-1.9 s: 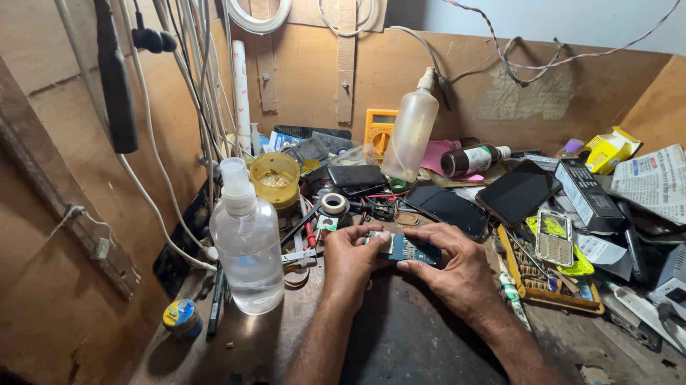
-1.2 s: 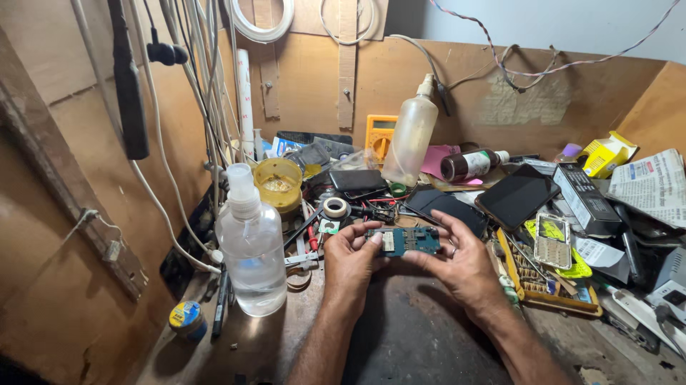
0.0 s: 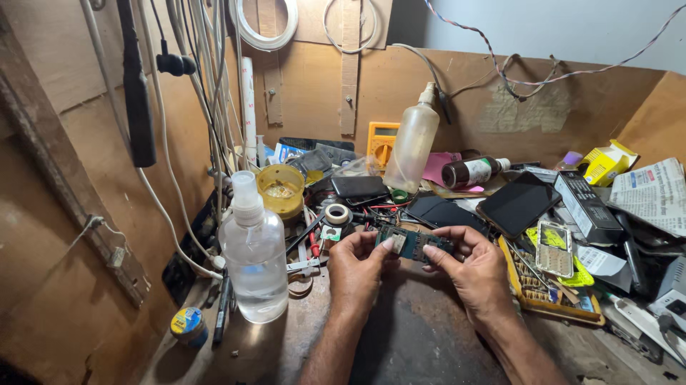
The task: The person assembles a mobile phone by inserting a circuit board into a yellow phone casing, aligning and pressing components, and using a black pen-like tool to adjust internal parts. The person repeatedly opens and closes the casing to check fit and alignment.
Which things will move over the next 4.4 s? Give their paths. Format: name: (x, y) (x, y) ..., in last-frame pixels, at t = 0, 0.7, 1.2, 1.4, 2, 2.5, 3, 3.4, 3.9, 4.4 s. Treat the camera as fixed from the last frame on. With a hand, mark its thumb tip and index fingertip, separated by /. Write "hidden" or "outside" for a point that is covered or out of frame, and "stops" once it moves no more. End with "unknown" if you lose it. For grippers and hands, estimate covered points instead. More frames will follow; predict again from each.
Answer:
teal phone circuit board: (414, 245) (406, 253) (402, 252) (412, 256) (418, 263) (387, 236) (383, 230) (388, 235) (398, 230) (392, 230)
small metal shield cover: (396, 244) (393, 252) (413, 246) (421, 243) (449, 239) (446, 240) (441, 250) (437, 257) (432, 265) (441, 263)
left hand: (389, 240)/(384, 236) (384, 244)/(393, 239) (385, 244)/(392, 237) (384, 243)/(393, 238) (412, 265)/(392, 254) (382, 238)/(384, 231) (368, 216)/(393, 221) (379, 232)/(391, 214) (392, 230)/(398, 223) (390, 233)/(382, 223)
right hand: (428, 250)/(432, 234) (397, 267)/(399, 238) (402, 260)/(412, 248) (430, 234)/(433, 231) (456, 231)/(455, 221) (437, 237)/(449, 218) (416, 255)/(416, 243) (421, 267)/(419, 250) (431, 269)/(433, 253) (441, 263)/(445, 248)

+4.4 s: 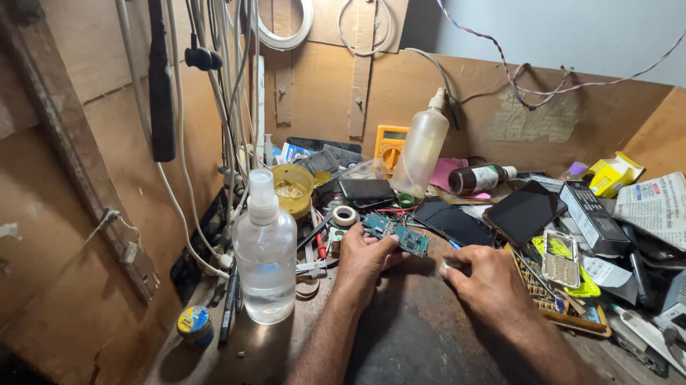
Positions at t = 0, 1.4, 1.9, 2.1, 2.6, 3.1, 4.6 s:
small metal shield cover: (444, 268) (446, 248) (449, 273) (444, 279) (441, 273) (446, 263) (420, 252)
right hand: (444, 269)/(448, 254) (442, 251)/(444, 236) (450, 269)/(441, 247) (448, 272)/(436, 252) (437, 283)/(450, 269) (446, 265)/(439, 249) (423, 261)/(426, 244)

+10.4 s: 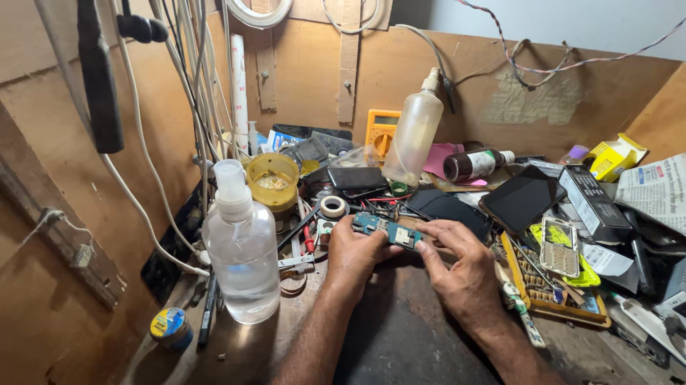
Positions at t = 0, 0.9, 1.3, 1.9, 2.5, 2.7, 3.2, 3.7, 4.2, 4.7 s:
teal phone circuit board: (388, 231) (390, 235) (390, 235) (388, 238) (387, 234) (386, 233) (398, 245) stops
small metal shield cover: (404, 237) (404, 240) (404, 241) (406, 244) (402, 241) (401, 240) (411, 257) stops
silver phone front cover with keypad: (560, 246) (560, 246) (560, 246) (560, 246) (560, 246) (560, 246) (560, 246) (560, 246) (560, 246) (552, 222)
left hand: (383, 231)/(376, 217) (388, 240)/(375, 217) (384, 236)/(370, 215) (388, 240)/(373, 216) (385, 239)/(369, 213) (382, 238)/(364, 214) (399, 243)/(394, 229) (410, 256)/(384, 222) (411, 256)/(389, 226) (405, 252)/(386, 222)
right hand: (420, 245)/(419, 228) (413, 260)/(405, 243) (408, 261)/(409, 225) (417, 260)/(409, 225) (410, 264)/(400, 246) (409, 254)/(405, 228) (412, 246)/(419, 226) (416, 245)/(415, 231) (417, 241)/(418, 230) (525, 233)/(569, 224)

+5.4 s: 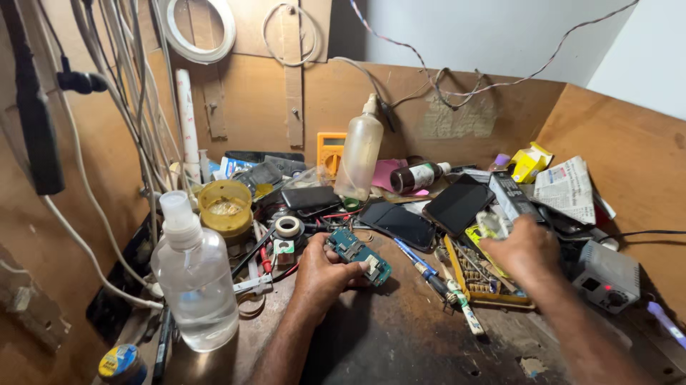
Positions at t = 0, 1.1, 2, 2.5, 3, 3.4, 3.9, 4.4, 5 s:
silver phone front cover with keypad: (493, 222) (468, 215) (473, 249) stops
yellow phone casing: (479, 240) (479, 240) (479, 240) (479, 240) (479, 240) (479, 240) (479, 240) (500, 245) (523, 257)
right hand: (485, 243)/(515, 231) (465, 231)/(486, 202) (608, 286)/(621, 287) (621, 305)/(630, 302) (607, 296)/(634, 298) (593, 287)/(604, 271) (562, 281)/(580, 266) (485, 269)/(514, 254) (529, 273)/(544, 245)

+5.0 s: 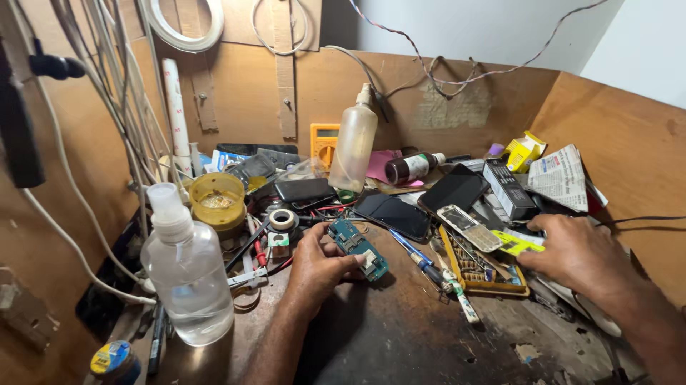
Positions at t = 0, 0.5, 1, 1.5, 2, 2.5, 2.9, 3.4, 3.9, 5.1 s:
teal phone circuit board: (358, 250) (357, 249) (342, 231) (363, 240) (363, 241) (372, 240) (371, 248) (386, 235) (377, 228) (377, 238)
small metal shield cover: (369, 261) (368, 261) (354, 241) (368, 253) (369, 256) (378, 255) (372, 266) (387, 251) hidden hidden
yellow phone casing: (519, 245) (543, 250) (411, 262) (388, 277) stops
left hand: (361, 256)/(347, 227) (360, 256)/(345, 229) (340, 236)/(318, 208) (359, 244)/(344, 210) (361, 248)/(346, 211) (367, 245)/(350, 216) (362, 240)/(358, 233) (358, 231)/(362, 231) (361, 226)/(366, 230) (362, 220)/(373, 241)
right hand: (523, 261)/(537, 234) (562, 252)/(578, 224) (408, 273)/(428, 239) (381, 246)/(377, 248) (368, 264)/(366, 257) (383, 249)/(379, 249) (382, 254)/(377, 252) (389, 237)/(391, 232) (382, 244)/(381, 233) (376, 254)/(387, 232)

